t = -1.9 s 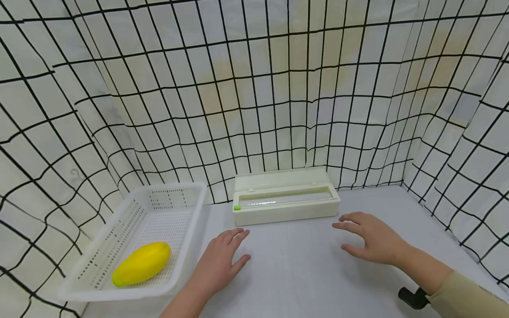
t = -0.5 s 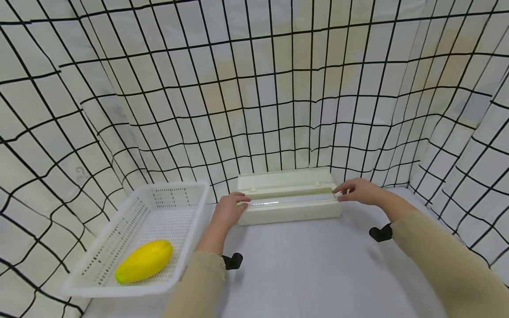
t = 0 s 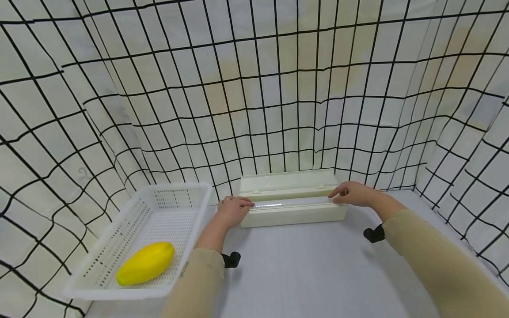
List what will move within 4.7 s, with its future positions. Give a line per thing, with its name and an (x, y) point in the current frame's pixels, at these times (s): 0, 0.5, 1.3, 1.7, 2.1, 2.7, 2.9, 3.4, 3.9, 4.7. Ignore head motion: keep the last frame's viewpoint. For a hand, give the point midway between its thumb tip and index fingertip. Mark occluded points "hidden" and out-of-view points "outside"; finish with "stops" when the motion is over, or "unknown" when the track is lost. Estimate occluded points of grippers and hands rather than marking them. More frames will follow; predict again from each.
left hand: (242, 204) (245, 207) (245, 204) (245, 200) (243, 201) (243, 203) (243, 202) (242, 201) (241, 199) (240, 192)
right hand: (320, 199) (321, 201) (323, 198) (321, 191) (322, 193) (320, 194) (318, 194) (318, 194) (319, 192) (319, 183)

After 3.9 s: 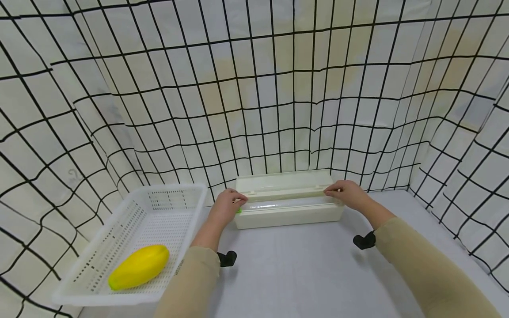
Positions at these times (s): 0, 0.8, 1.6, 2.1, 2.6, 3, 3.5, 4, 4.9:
clear plastic wrap sheet: (287, 200) (288, 196) (287, 191) (287, 187) (288, 183) (288, 180) (288, 177) (289, 173) (288, 167)
left hand: (237, 201) (236, 193) (231, 186) (230, 180) (230, 173) (228, 167) (227, 161) (226, 155) (220, 143)
right hand: (315, 193) (315, 184) (319, 175) (320, 166) (323, 157) (325, 151) (328, 144) (331, 138) (334, 125)

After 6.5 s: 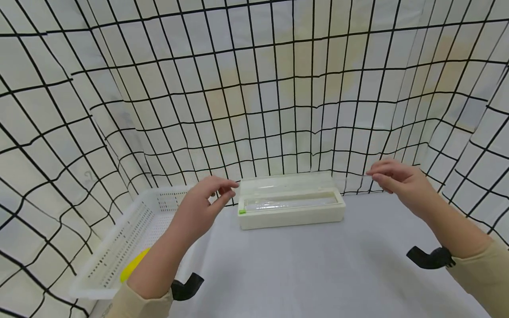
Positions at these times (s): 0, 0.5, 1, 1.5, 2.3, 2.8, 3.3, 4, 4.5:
clear plastic wrap sheet: (297, 188) (298, 229) (299, 249) stops
left hand: (226, 190) (234, 255) (242, 288) (238, 295) (236, 302) (235, 300) (236, 293) (192, 246) (157, 242)
right hand: (359, 177) (356, 241) (353, 278) (346, 292) (352, 298) (351, 292) (347, 281) (336, 218) (332, 200)

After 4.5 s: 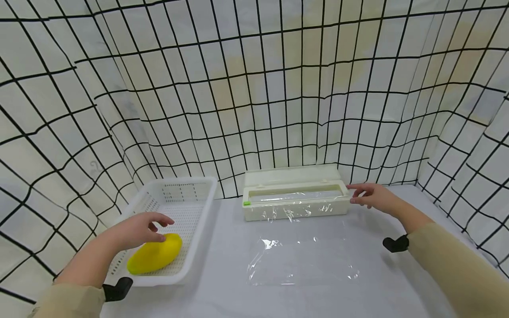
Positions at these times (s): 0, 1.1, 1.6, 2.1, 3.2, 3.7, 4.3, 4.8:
yellow papaya: (155, 254) (157, 252) (160, 249) (161, 224) (287, 210) (297, 219) (293, 226) (292, 225)
left hand: (163, 233) (149, 250) (152, 247) (153, 221) (275, 208) (285, 218) (280, 223) (278, 222)

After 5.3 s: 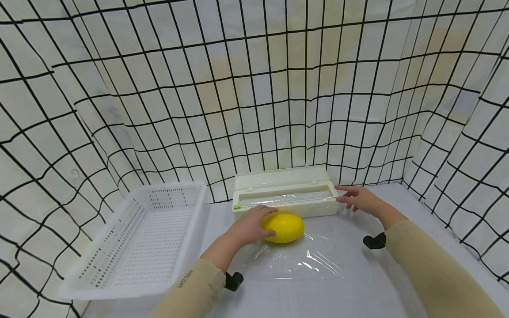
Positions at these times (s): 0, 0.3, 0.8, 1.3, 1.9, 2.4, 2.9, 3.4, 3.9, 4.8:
clear plastic wrap sheet: (290, 246) (290, 246) (290, 246) (290, 246) (290, 246) (289, 247) (289, 246) (288, 245) (287, 235) (287, 224)
left hand: (267, 221) (264, 219) (257, 223) (249, 235) (237, 267) (227, 277) (229, 277) (230, 266) (229, 247) (236, 224)
right hand: (325, 193) (326, 193) (330, 200) (325, 223) (325, 260) (326, 279) (327, 278) (325, 268) (325, 242) (319, 210)

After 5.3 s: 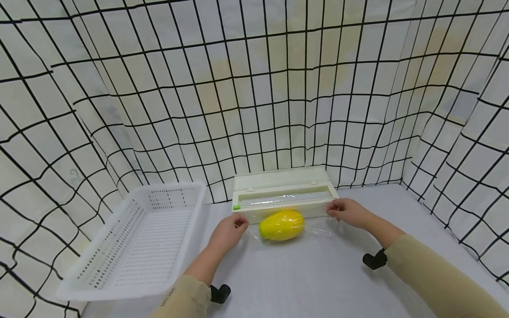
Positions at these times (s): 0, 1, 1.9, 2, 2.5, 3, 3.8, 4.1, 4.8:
clear plastic wrap sheet: (287, 223) (288, 223) (282, 223) (282, 222) (277, 222) (277, 222) (283, 216) (281, 212) (278, 216)
left hand: (238, 224) (237, 223) (223, 204) (224, 204) (229, 200) stops
right hand: (316, 212) (321, 200) (277, 233) (275, 234) (270, 233) (267, 229) (277, 222) (277, 216) (273, 220)

